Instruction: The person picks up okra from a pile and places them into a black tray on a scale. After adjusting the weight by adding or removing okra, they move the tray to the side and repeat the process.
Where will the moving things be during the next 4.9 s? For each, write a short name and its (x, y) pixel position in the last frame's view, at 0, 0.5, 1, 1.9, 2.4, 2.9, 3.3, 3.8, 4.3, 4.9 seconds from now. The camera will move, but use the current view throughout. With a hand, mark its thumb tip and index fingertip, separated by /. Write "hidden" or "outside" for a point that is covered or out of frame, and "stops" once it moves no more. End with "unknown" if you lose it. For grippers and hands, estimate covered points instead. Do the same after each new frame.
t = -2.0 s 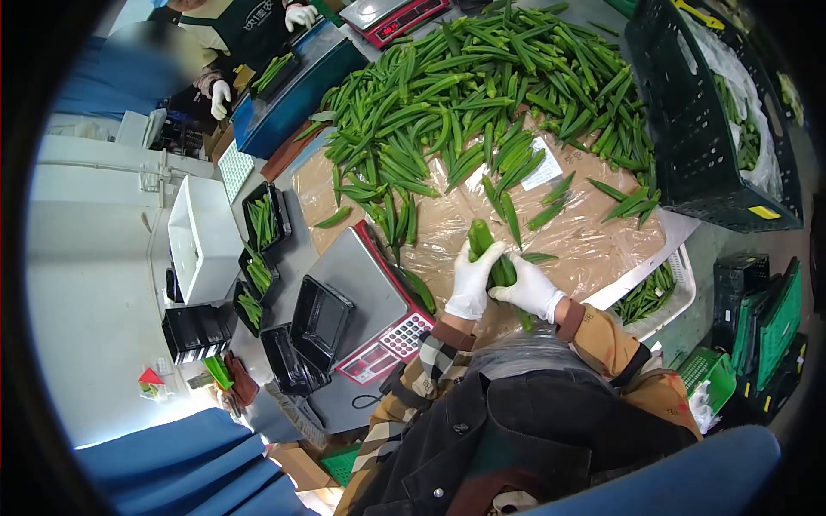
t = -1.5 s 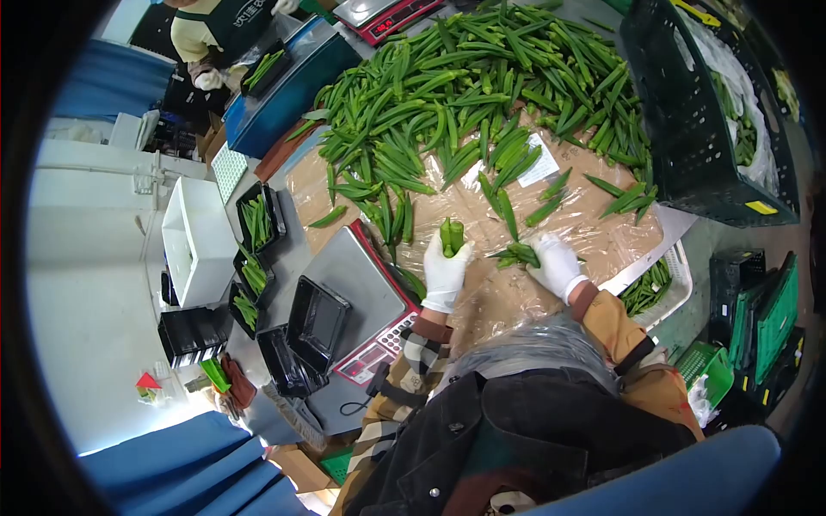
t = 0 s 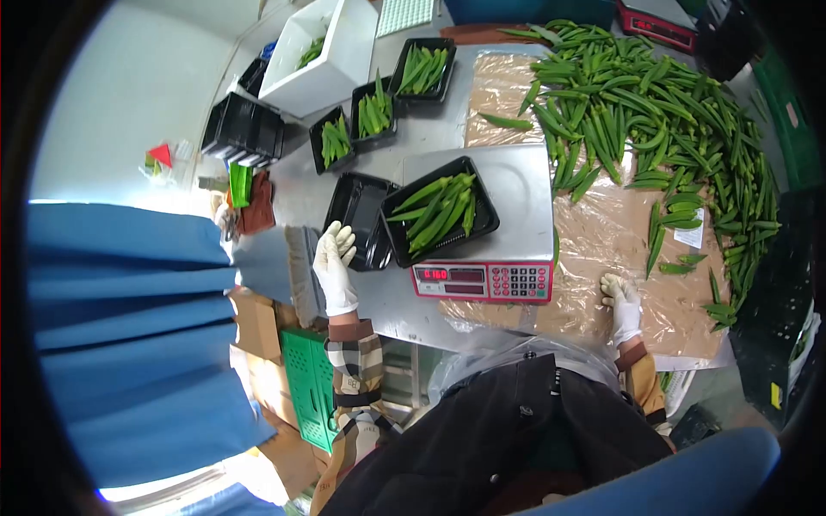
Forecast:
black plastic tray: (439, 210) (440, 211) (506, 209) (509, 209) (507, 209) (514, 206) (530, 205) (529, 208) (533, 208) (521, 115)
bunch of okra: (439, 210) (439, 210) (439, 210) (439, 210) (439, 210) (439, 210) (439, 210) (439, 210) (439, 210) (519, 120)
okra pod: (654, 249) (654, 249) (654, 249) (654, 249) (654, 249) (654, 249) (654, 249) (654, 249) (654, 249) (485, 120)
left hand: (328, 234)/(338, 223) (379, 241)/(378, 230) (456, 233)/(448, 211) (449, 239)/(445, 221) (400, 231)/(397, 217) (469, 236)/(469, 225) (487, 236)/(486, 223) (482, 237)/(477, 221) (403, 204)/(399, 191) (478, 129)/(480, 124)
right hand: (613, 279)/(608, 271) (611, 281)/(605, 277) (671, 273)/(676, 259) (611, 206)/(619, 186) (675, 279)/(681, 274) (680, 353)/(689, 347) (579, 225)/(579, 212) (564, 217)/(564, 204) (733, 276)/(726, 264) (711, 263)/(707, 258)

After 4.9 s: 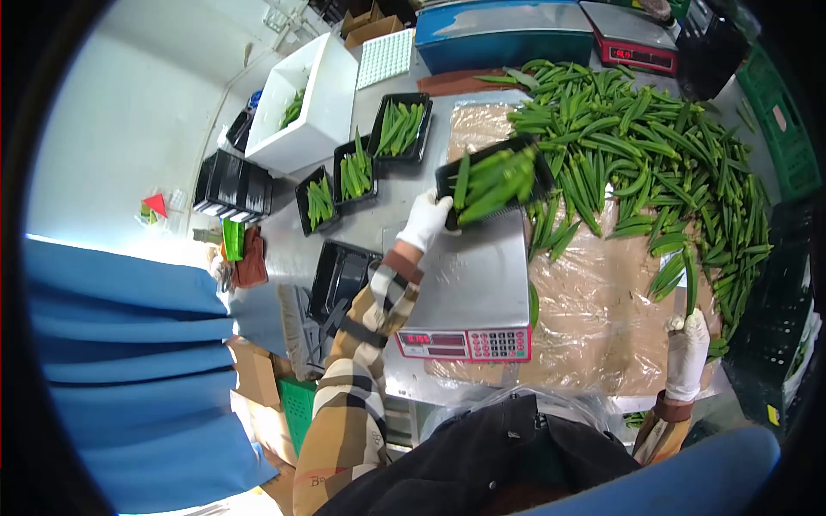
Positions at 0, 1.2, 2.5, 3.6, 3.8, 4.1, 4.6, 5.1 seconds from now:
black plastic tray: (494, 181) (468, 124) stops
black plastic tray: (342, 277) (349, 284) (415, 273) stops
bunch of okra: (494, 182) (465, 123) stops
bunch of okra: hidden (718, 350) (708, 363) (673, 298) (686, 258) (670, 248) (642, 316) (473, 276)
small handful of okra: (667, 276) (667, 276) (661, 268) (638, 238) (636, 187) (637, 195) hidden hidden
left hand: (451, 198)/(454, 192) (323, 304)/(323, 298) (648, 280)/(660, 260) (639, 252)/(634, 235) (638, 208)/(634, 188) (636, 216)/(632, 193) (635, 335)/(634, 301) (475, 302)/(467, 264)
right hand: (690, 318)/(686, 313) (635, 355)/(640, 352) (699, 381)/(709, 374) (670, 307)/(679, 293) (684, 274)/(692, 261) (672, 259)/(677, 248) (647, 316)/(641, 305) (481, 289)/(470, 275)

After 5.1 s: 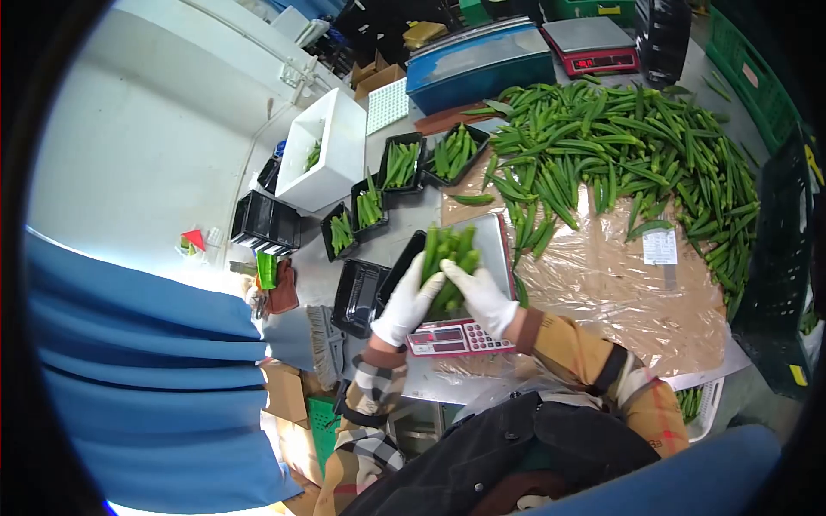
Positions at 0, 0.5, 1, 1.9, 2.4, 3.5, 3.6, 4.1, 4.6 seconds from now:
black plastic tray: (409, 271) (409, 271) (409, 271) (409, 271) (409, 271) (456, 150) stops
bunch of okra: (448, 262) (407, 278) (407, 278) (407, 278) (407, 278) (452, 150) stops
okra pod: hidden hidden (422, 288) (410, 270) (600, 336) stops
left hand: (445, 277)/(439, 250) (362, 302)/(365, 292) (375, 320)/(375, 313) (409, 285)/(399, 275) (406, 314)/(400, 304) (443, 181)/(440, 175) (436, 179)/(436, 174) (364, 309)/(367, 304) (369, 327)/(368, 321)
right hand: (448, 266)/(444, 260) (568, 301)/(564, 297) (584, 297)/(580, 299) (571, 297)/(568, 296) (585, 309)/(579, 312) (595, 307)/(587, 317) stops

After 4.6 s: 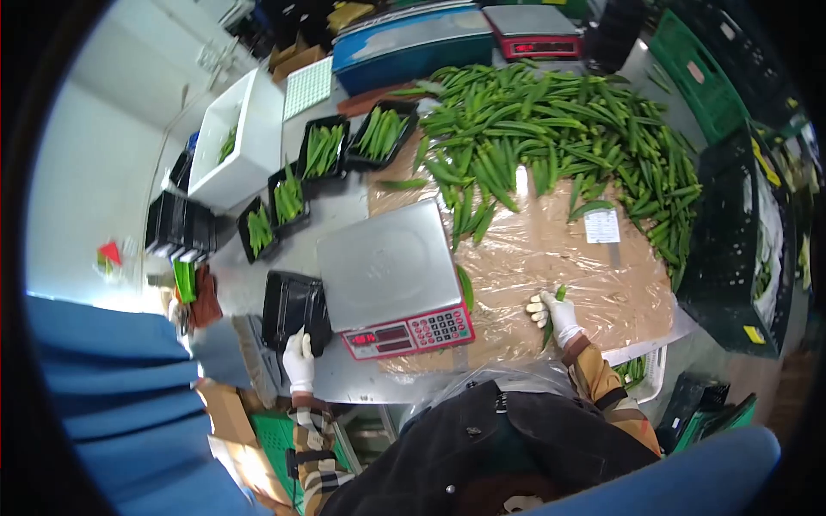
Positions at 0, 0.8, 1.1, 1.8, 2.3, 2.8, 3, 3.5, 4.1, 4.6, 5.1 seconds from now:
black plastic tray: (296, 311) (287, 277) (348, 289) (341, 275) stops
okra pod: (552, 317) (565, 304) (704, 189) hidden hidden hidden hidden hidden hidden hidden hidden
left hand: (305, 336)/(303, 328) (313, 311)/(310, 313) (388, 276)/(377, 249) (649, 124)/(650, 110) (649, 118)/(647, 116) (628, 97)/(622, 96) (655, 131)/(653, 134) (705, 264)/(706, 241) (571, 186)/(578, 152) (587, 271)/(587, 243) (561, 313)/(561, 267)
right hand: (543, 292)/(535, 300) (562, 275)/(552, 283) (698, 178)/(698, 177) (685, 170)/(691, 168) (685, 170)/(692, 167) (664, 176)/(673, 164) (637, 192)/(646, 175) (580, 247)/(588, 223) (609, 197)/(630, 174) (565, 298)/(573, 267) (604, 309)/(619, 268)

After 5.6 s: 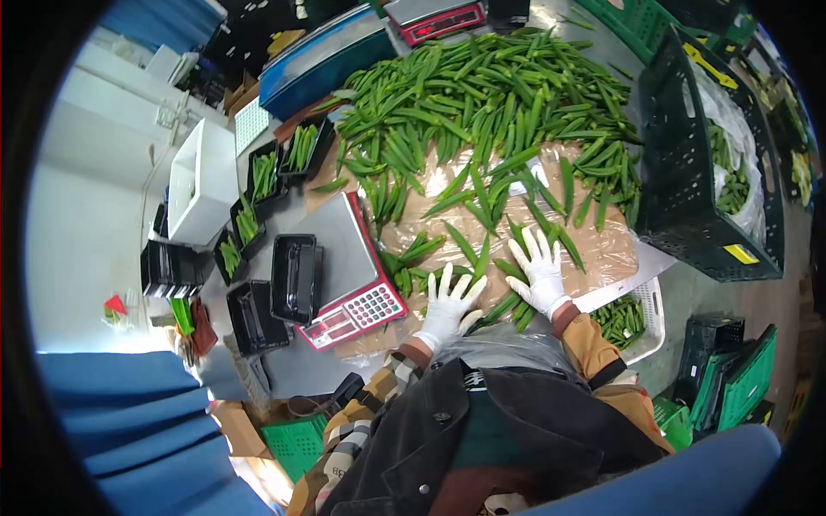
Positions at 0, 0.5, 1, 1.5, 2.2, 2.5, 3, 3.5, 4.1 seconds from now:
bunch of okra: hidden hidden hidden (524, 270) (516, 285) (515, 288) (545, 201) (493, 223) (481, 230)
left hand: (476, 310)/(479, 279) (464, 313)/(466, 279) (470, 317)/(465, 287) (439, 299)/(437, 284) (464, 276)/(463, 258) (480, 284)/(481, 258) (437, 243)/(435, 227) (466, 251)/(472, 245) (472, 258)/(471, 241)
right hand: (513, 280)/(516, 241) (503, 301)/(492, 269) (434, 245)/(427, 239) (558, 251)/(564, 231) (536, 280)/(522, 262) (537, 287)/(533, 277) (556, 214)/(562, 199) (521, 220)/(519, 218) (473, 251)/(475, 238)

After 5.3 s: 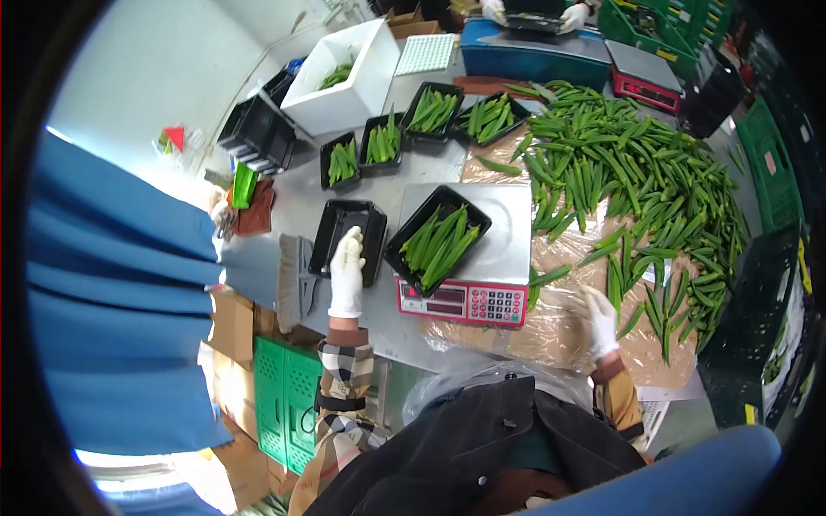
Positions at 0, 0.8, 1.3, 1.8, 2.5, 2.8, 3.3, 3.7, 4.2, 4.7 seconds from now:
black plastic tray: (438, 239) (437, 239) (453, 236) (461, 237) (488, 125) (495, 117) stops
black plastic tray: (348, 240) (348, 240) (348, 240) (348, 240) (348, 240) (348, 240) (353, 241) (365, 203) (441, 248) (441, 248)
bunch of okra: (439, 243) (439, 243) (439, 243) (439, 243) (488, 127) (495, 117) stops
okra pod: (614, 284) (614, 284) (611, 287) (541, 256) hidden hidden hidden hidden hidden hidden
left hand: (354, 239)/(358, 229) (392, 257)/(384, 245) (420, 259)/(401, 235) (424, 262)/(408, 240) (456, 144)/(455, 138) (447, 138)/(441, 133) (361, 251)/(359, 249) (385, 242)/(380, 235) (545, 272)/(553, 255) (609, 249)/(621, 224)
right hand: (585, 295)/(578, 288) (605, 325)/(602, 325) (605, 311)/(615, 298) (548, 282)/(549, 266) (561, 320)/(557, 319) (562, 319)/(559, 320) (561, 318)/(562, 317) (643, 312)/(642, 308) (662, 348)/(670, 343) (683, 290)/(696, 283)

